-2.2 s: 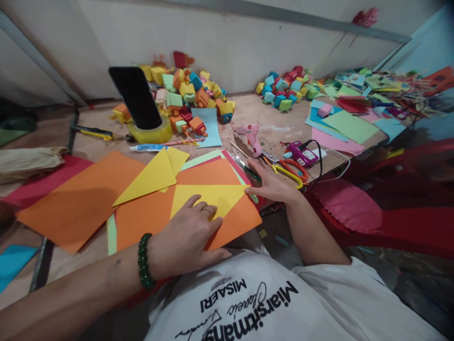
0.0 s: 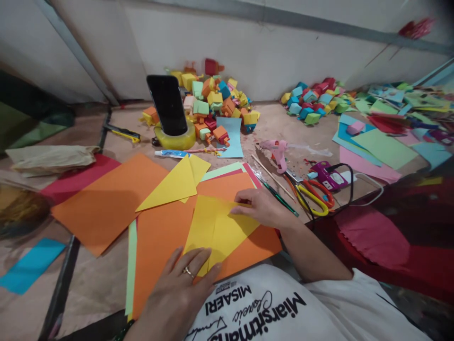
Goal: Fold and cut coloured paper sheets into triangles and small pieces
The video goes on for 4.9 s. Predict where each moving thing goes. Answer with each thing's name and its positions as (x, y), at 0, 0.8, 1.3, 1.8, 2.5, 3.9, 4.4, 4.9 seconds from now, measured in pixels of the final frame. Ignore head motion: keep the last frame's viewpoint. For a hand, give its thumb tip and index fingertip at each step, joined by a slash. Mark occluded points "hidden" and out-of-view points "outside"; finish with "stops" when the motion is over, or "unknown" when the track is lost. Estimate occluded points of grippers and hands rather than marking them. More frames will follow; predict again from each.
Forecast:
yellow paper sheet: (216, 227) (215, 218) (215, 216) (219, 217) (217, 215) (219, 220) (220, 219) (221, 215)
left hand: (204, 276)/(219, 268) (218, 272)/(217, 247) (217, 271)/(214, 246) (229, 278)/(220, 242) (213, 279)/(213, 245) (190, 270)/(195, 252) (186, 241)/(176, 213) (191, 231)/(182, 221)
right hand: (229, 210)/(240, 210) (236, 202)/(234, 196) (247, 210)/(234, 211) unknown

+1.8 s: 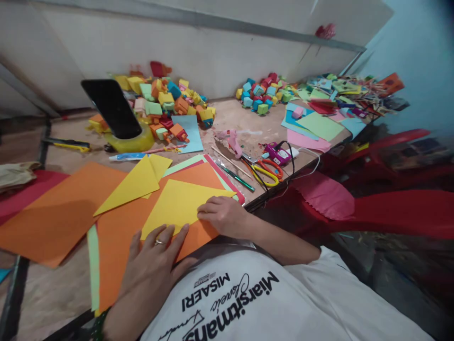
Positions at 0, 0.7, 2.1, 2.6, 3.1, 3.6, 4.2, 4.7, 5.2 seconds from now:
yellow paper sheet: (180, 206) (180, 204) (185, 210) (184, 208) (185, 204) (180, 216) (179, 204) (176, 198) (178, 198)
left hand: (192, 252)/(186, 228) (180, 259)/(179, 232) (160, 259)/(165, 244) (151, 234)/(139, 213) (155, 224)/(147, 219) (86, 277)/(103, 269) (141, 231)/(153, 231) (151, 217)/(129, 233) (149, 220)/(131, 236)

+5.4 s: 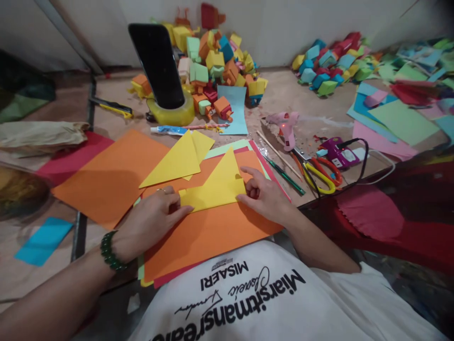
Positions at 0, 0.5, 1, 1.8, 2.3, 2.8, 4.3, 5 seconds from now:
yellow paper sheet: (220, 186) (219, 186) (219, 183) (219, 185) (218, 187) (217, 186) (235, 183) (235, 178)
green craft knife: (284, 175) (284, 175) (284, 175) (284, 175) (284, 175) (284, 175) (269, 194) (271, 200)
left hand: (190, 205)/(172, 217) (186, 203)/(180, 188) (183, 216)/(199, 211) (182, 228)/(198, 213) (171, 241)/(189, 226) (193, 235)/(197, 217) (231, 206)/(232, 176) (236, 208)/(243, 191)
right hand: (239, 195)/(237, 169) (241, 195)/(239, 172) (226, 212)/(215, 207) (231, 214)/(222, 212) (230, 217)/(225, 216) (231, 215)/(219, 210) (281, 196)/(276, 196) (288, 200)/(278, 200)

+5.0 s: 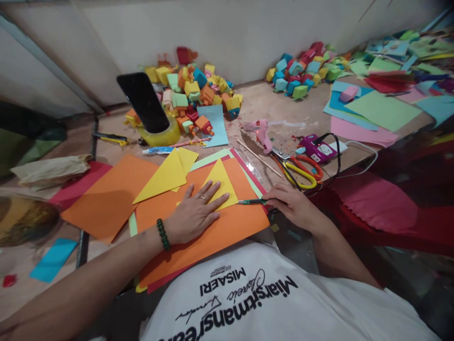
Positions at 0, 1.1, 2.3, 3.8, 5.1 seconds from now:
yellow paper sheet: (219, 186) (224, 182) (224, 186) (221, 186) (208, 192)
green craft knife: (254, 202) (250, 200) (244, 207) (218, 226) (268, 178)
left hand: (220, 213)/(228, 196) (234, 223)/(235, 190) (218, 229)/(223, 192) (214, 228)/(219, 186) (152, 190)/(153, 184)
right hand: (267, 200)/(260, 200) (264, 199)/(256, 199) (257, 205)/(249, 206) (230, 226)/(224, 224) (227, 202)/(221, 201)

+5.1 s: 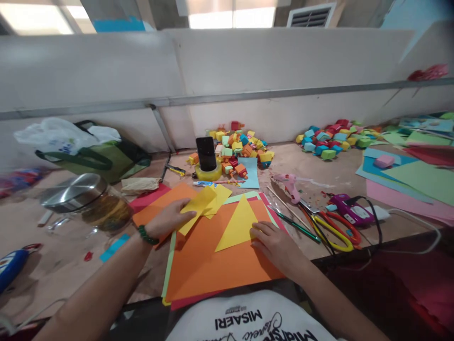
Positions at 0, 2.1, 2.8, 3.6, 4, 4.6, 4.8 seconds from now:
yellow paper sheet: (239, 225) (246, 197) stops
orange paper sheet: (162, 206) hidden (236, 215) (236, 227) (241, 219) stops
yellow paper strip: (196, 207) (219, 192) stops
right hand: (255, 240)/(249, 237) (254, 238)/(250, 221) (267, 225)/(270, 197) (263, 261)/(262, 238) (268, 240)/(272, 241) (253, 225)/(261, 223) (255, 224)/(263, 227)

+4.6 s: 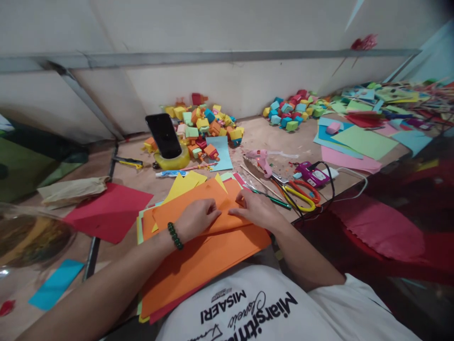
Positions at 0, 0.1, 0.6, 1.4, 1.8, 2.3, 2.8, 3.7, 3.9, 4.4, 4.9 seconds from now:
orange paper sheet: (216, 206) (216, 205) (216, 215) (225, 207) (228, 207) (230, 209) (233, 215) (230, 212) (230, 211) (225, 218) (221, 228)
left hand: (220, 210)/(212, 216) (220, 211)/(214, 217) (213, 199)/(208, 207) (222, 197)/(217, 205) (222, 201)/(217, 207) (223, 206)/(215, 209) (224, 203)/(220, 207) (217, 202)/(211, 211) (218, 203)/(212, 212) (217, 206)/(212, 214) (216, 207)/(210, 212)
right hand: (231, 209)/(238, 205) (232, 208)/(240, 209) (241, 190)/(244, 168) (226, 198)/(235, 173) (231, 196)/(238, 174) (240, 187)/(248, 169) (243, 184)/(254, 169) (259, 179)/(272, 159) (261, 178)/(275, 160) (271, 178)/(284, 163) (273, 184)/(293, 166)

